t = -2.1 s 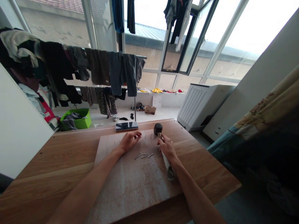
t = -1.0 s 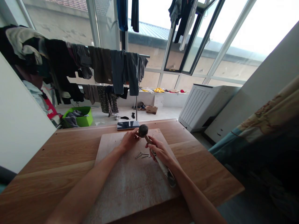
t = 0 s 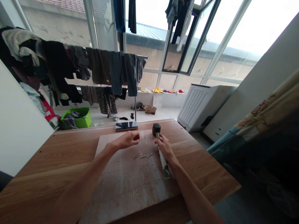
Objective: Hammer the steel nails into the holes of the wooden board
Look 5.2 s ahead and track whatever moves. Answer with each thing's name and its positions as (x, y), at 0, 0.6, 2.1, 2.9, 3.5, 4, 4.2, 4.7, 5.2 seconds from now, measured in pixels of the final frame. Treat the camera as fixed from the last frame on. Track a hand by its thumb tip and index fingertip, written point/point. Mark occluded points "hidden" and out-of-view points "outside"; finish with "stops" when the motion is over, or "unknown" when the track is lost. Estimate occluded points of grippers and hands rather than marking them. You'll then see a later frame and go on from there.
black-headed mallet: (161, 149) (161, 150) (153, 150) (154, 149) (148, 150) (139, 154) (139, 154) (139, 157) (151, 148)
steel nail: (139, 139) (134, 138) (134, 138) (131, 139) (128, 139) stops
steel nail: (136, 156) (136, 156) (136, 156) (138, 154) (126, 137) (128, 138) (128, 138) (126, 140) (122, 141)
left hand: (138, 142)/(139, 142) (133, 139)/(135, 140) (135, 142)/(134, 139) (136, 154)/(136, 154) (128, 138)/(127, 137) (129, 139)/(130, 135) (128, 140)/(129, 136) (127, 140)/(129, 134) (137, 158)/(139, 156)
right hand: (157, 141)/(155, 136) (156, 140)/(154, 136) (149, 137)/(148, 131) (150, 136)/(149, 132) (144, 137)/(141, 133) (134, 143)/(132, 134) (136, 143)/(133, 135) (132, 146)/(130, 138) (148, 136)/(147, 132)

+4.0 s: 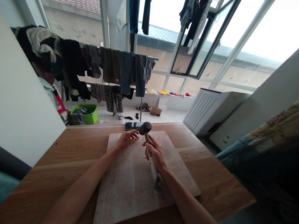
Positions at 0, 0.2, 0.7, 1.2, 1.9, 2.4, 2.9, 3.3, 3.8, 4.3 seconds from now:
black-headed mallet: (150, 155) (151, 155) (150, 158) (162, 150) (159, 152) (153, 154) (147, 158) (160, 151) (164, 151) (161, 152)
steel nail: hidden hidden hidden (149, 158) (131, 139) (133, 140) (132, 140) (131, 140) stops
steel nail: (164, 159) (164, 159) (164, 159) (164, 159) (164, 159) (164, 159) (164, 159) (164, 159) (156, 158) (143, 144)
left hand: (139, 139)/(140, 135) (138, 140)/(139, 136) (138, 139)/(139, 134) (148, 159)/(149, 156) (129, 141)/(132, 142) (134, 139)/(135, 140) (133, 140)/(134, 140) (140, 137)/(140, 139) (151, 159)/(154, 160) (137, 148)/(141, 149)
right hand: (147, 143)/(144, 135) (148, 144)/(144, 135) (144, 146)/(141, 138) (161, 138)/(158, 134) (157, 139)/(154, 134) (150, 143)/(147, 136) (141, 148)/(139, 139) (157, 139)/(155, 133) (163, 137)/(160, 133) (161, 138)/(156, 133)

